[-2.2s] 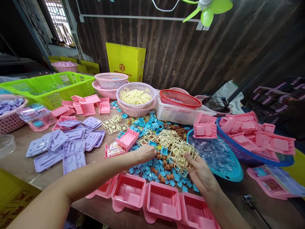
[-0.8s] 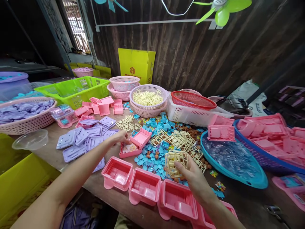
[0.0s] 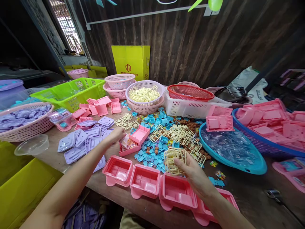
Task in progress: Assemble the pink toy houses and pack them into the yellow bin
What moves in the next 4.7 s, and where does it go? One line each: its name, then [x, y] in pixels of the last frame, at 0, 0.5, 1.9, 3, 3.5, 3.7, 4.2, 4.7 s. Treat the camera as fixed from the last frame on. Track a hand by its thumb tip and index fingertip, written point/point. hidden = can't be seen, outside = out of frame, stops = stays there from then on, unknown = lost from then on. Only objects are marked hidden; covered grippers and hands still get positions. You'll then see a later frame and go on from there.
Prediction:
bunch of cream plastic part frames: [174, 161] [169, 183] [218, 202] [216, 198] stops
bunch of cream plastic part frames: hidden hidden hidden [195, 156] [173, 132] [165, 131] [173, 128] [163, 131]
small clear sticker packet: [126, 141] [150, 157] hidden hidden hidden hidden hidden hidden
left hand: [124, 135]/[123, 138] [151, 150]/[153, 153] [211, 217]/[211, 191] [160, 126]/[156, 127] [160, 123]/[157, 127] [160, 127]/[157, 132] [130, 127]/[128, 126] [143, 120]/[142, 125]
right hand: [173, 157]/[172, 151] [175, 180]/[163, 179] [217, 203]/[207, 181] [197, 155]/[199, 157] [176, 129]/[175, 130] [166, 128]/[167, 130] [172, 125]/[174, 125] [165, 129]/[166, 129]

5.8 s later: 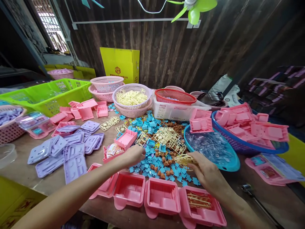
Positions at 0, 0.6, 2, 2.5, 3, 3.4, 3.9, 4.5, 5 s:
bunch of cream plastic part frames: [185, 160] [175, 165] [169, 171] [167, 174] [161, 185] [174, 181] [184, 185] [205, 182] [230, 181]
small clear sticker packet: [113, 150] [115, 150] [112, 148] [126, 154] [148, 161] [174, 171] [179, 172] [198, 169] hidden
left hand: [141, 156]/[144, 158] [118, 148]/[109, 150] [117, 147]/[106, 144] unknown
right hand: [189, 161]/[184, 158] [183, 165]/[177, 164] [179, 173]/[172, 172] [174, 174]/[169, 173] [167, 185]/[161, 176] [184, 186]/[174, 178] [194, 188]/[183, 178] [212, 180]/[203, 176] [237, 182]/[230, 165]

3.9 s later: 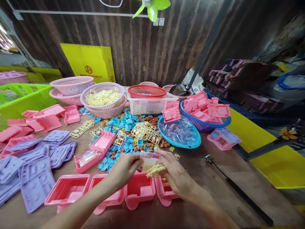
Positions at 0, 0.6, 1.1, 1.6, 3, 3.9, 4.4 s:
bunch of cream plastic part frames: [155, 170] [171, 161] [191, 156] [189, 154] [193, 161] [172, 160] [148, 164]
small clear sticker packet: [150, 159] [165, 152] hidden hidden hidden hidden hidden
left hand: [143, 160]/[141, 169] [155, 155]/[156, 161] [159, 150]/[159, 150] [157, 146]/[156, 149] [157, 141]/[158, 142] [150, 154]/[155, 154] [130, 161]/[135, 153]
right hand: [164, 169]/[154, 164] [175, 159]/[169, 157] [196, 154]/[191, 142] [194, 156]/[188, 146] [196, 161]/[191, 154] [175, 158]/[169, 154] [147, 163]/[146, 159]

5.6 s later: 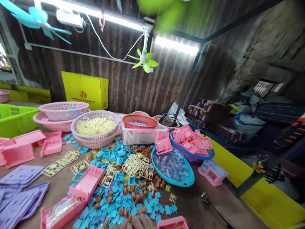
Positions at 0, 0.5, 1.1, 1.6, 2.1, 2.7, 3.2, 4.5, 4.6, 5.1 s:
bunch of cream plastic part frames: hidden hidden hidden hidden hidden [132, 164] [130, 158] [113, 165] [115, 165] [103, 171]

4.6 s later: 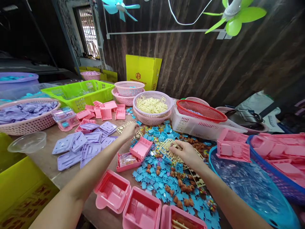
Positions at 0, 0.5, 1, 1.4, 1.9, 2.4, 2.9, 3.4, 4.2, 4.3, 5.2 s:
bunch of cream plastic part frames: [169, 148] [159, 149] [157, 155] [162, 169] [167, 173] [167, 179] [164, 193] [182, 203] outside outside [222, 219]
small clear sticker packet: [128, 160] [128, 160] [128, 160] [129, 159] [126, 157] [128, 156] [127, 158] [182, 190] outside outside hidden
left hand: [139, 129]/[141, 129] [137, 131]/[135, 135] [131, 150]/[130, 150] [124, 160]/[124, 160] [127, 153]/[121, 155] [128, 152]/[126, 152] [130, 152]/[127, 153] [181, 194]/[182, 193] [221, 200]/[218, 201] [223, 201]/[220, 203] [221, 216]/[215, 217]
right hand: [168, 146]/[172, 151] [159, 146]/[160, 149] [160, 157]/[159, 160] [166, 172]/[164, 175] [171, 175]/[165, 163] [169, 179]/[167, 180] [168, 190]/[165, 195] [196, 203]/[186, 204] outside outside [238, 228]/[229, 222]

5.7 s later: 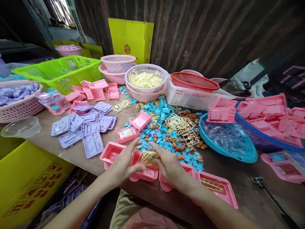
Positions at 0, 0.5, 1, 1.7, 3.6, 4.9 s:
bunch of cream plastic part frames: [148, 158] [140, 164] [145, 164] stops
bunch of cream plastic part frames: hidden hidden hidden [191, 126] [196, 126] [164, 136]
left hand: [145, 163]/[141, 138] [143, 169]/[143, 148] [165, 139]/[168, 131] [183, 120]/[181, 114] unknown
right hand: [154, 157]/[147, 149] [141, 165]/[139, 152] [190, 142]/[188, 129] [192, 127]/[191, 128] [194, 125]/[193, 129] [168, 138]/[166, 138]

